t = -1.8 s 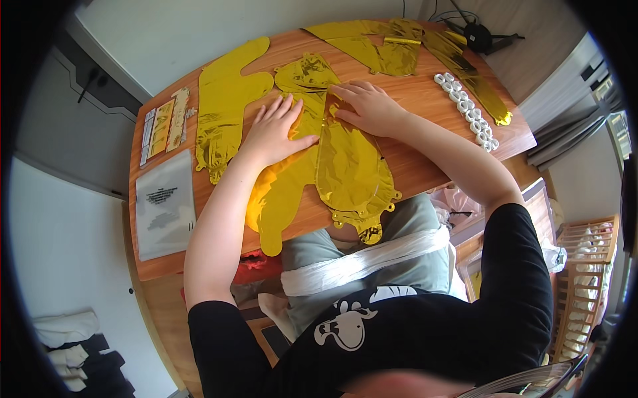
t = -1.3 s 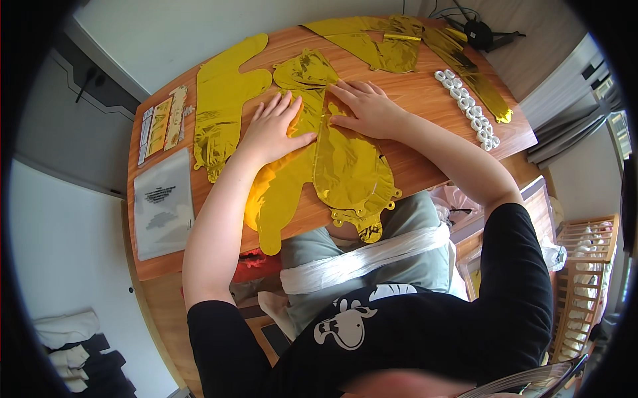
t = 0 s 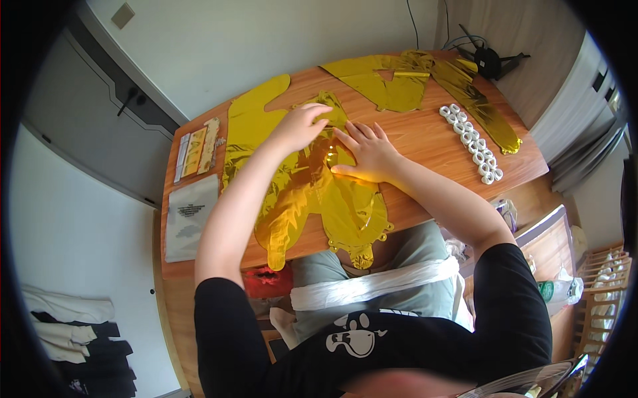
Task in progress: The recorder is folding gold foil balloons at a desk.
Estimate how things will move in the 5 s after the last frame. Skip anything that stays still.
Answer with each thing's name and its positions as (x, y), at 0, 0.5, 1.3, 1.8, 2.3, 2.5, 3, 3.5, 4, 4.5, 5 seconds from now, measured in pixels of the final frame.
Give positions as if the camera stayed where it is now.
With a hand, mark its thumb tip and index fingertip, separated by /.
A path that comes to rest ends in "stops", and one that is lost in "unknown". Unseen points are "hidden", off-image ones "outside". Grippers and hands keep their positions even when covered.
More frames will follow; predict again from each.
left hand: (327, 121)/(330, 109) (338, 107)/(339, 104) (347, 114)/(341, 110) (347, 116)/(342, 110) (355, 102)/(360, 100) (370, 184)/(370, 179) (369, 212)/(377, 198) (320, 215)/(330, 198) (320, 197)/(330, 188) (307, 204)/(333, 199) (325, 204)/(337, 208)

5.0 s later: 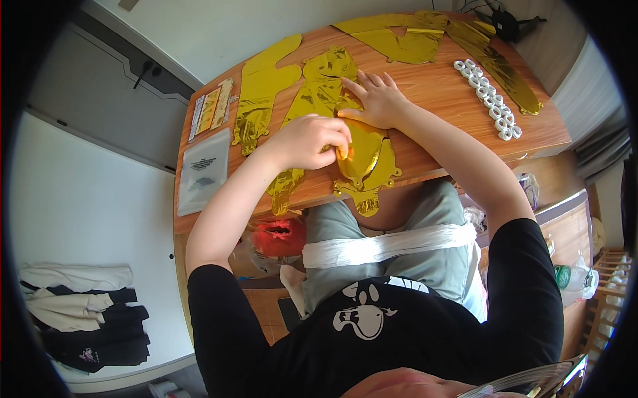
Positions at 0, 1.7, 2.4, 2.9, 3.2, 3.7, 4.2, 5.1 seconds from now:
gold foil letter balloon: (331, 123) (333, 125) (333, 126) (331, 127) (329, 128) (330, 126) (350, 122) (353, 125)
left hand: (330, 150)/(342, 155) (356, 170)/(343, 102) (355, 188)/(350, 111) (295, 152)/(280, 131) (265, 188)/(250, 183) (268, 167)/(241, 148) (369, 131)/(367, 95) (331, 128)/(320, 92)

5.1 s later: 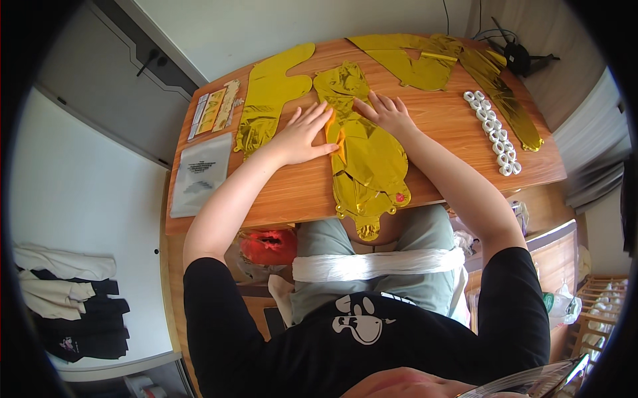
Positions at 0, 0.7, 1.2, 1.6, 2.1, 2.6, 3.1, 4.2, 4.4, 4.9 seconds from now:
right hand: (370, 123)/(355, 98) (371, 115)/(370, 103) (371, 121)/(366, 102) (375, 119)/(368, 102) (354, 162)/(342, 158) (354, 179)/(337, 171) (351, 184)/(333, 175) (346, 185)/(330, 177) stops

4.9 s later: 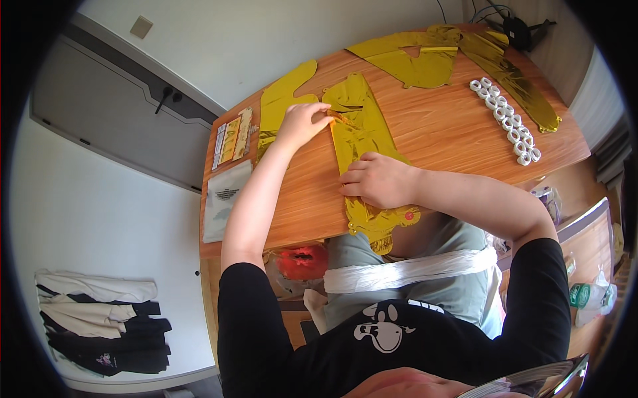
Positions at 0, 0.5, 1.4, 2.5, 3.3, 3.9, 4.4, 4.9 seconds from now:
left hand: (331, 117)/(327, 106) (333, 125)/(330, 106) (352, 150)/(355, 125) (377, 169)/(369, 133) (381, 177)/(372, 132) (378, 174)/(371, 134) (376, 167)/(371, 132) (374, 165)/(371, 133)
right hand: (361, 199)/(345, 192) (361, 199)/(345, 192) (367, 201)/(348, 190) (394, 140)/(383, 133) (432, 172)/(411, 171) (387, 179)/(367, 178) (391, 191)/(380, 183) (388, 186)/(377, 173)

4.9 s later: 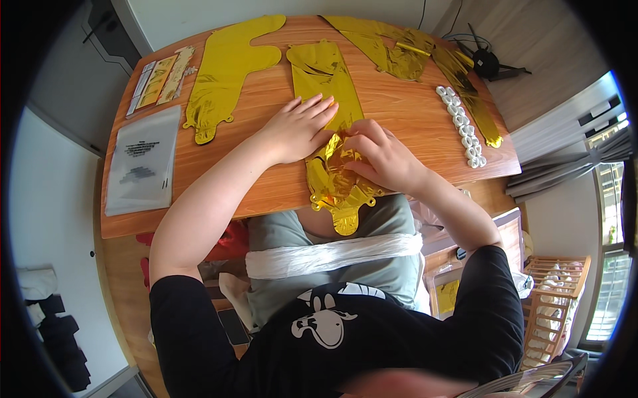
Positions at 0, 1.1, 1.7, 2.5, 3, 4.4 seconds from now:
gold foil letter balloon: (333, 129) (333, 130) (333, 131) (333, 147) (335, 165) (333, 172)
right hand: (351, 161)/(345, 144) (357, 164)/(351, 122) (361, 144)/(354, 115) (376, 185)/(361, 151) (367, 202)/(349, 190) (378, 200)/(367, 187)

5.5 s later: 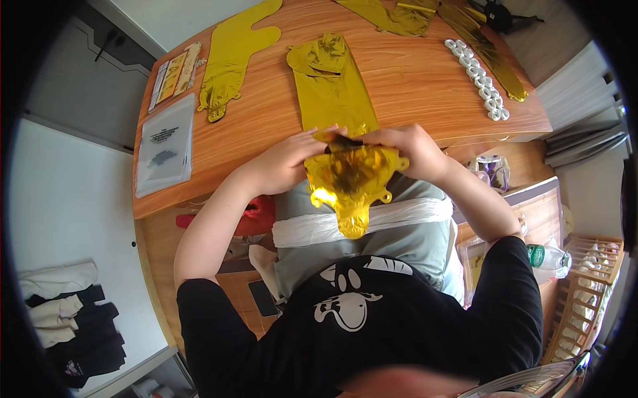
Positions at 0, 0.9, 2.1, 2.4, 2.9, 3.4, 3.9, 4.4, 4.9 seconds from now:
gold foil letter balloon: (341, 129) (330, 98) (343, 132) (339, 121) (333, 96) stops
left hand: (319, 166)/(346, 144) (327, 142)/(301, 98) (314, 169)/(324, 154) (320, 164)/(321, 151) (321, 131)/(309, 126) (320, 128)/(297, 99) (353, 173)/(348, 137) unknown
right hand: (381, 157)/(360, 139) (355, 120)/(355, 112) (371, 163)/(361, 155) (374, 157)/(362, 145) (360, 121)/(356, 102) (360, 121)/(359, 99) (362, 121)/(363, 98) (368, 117)/(367, 93) (380, 134)/(382, 99)

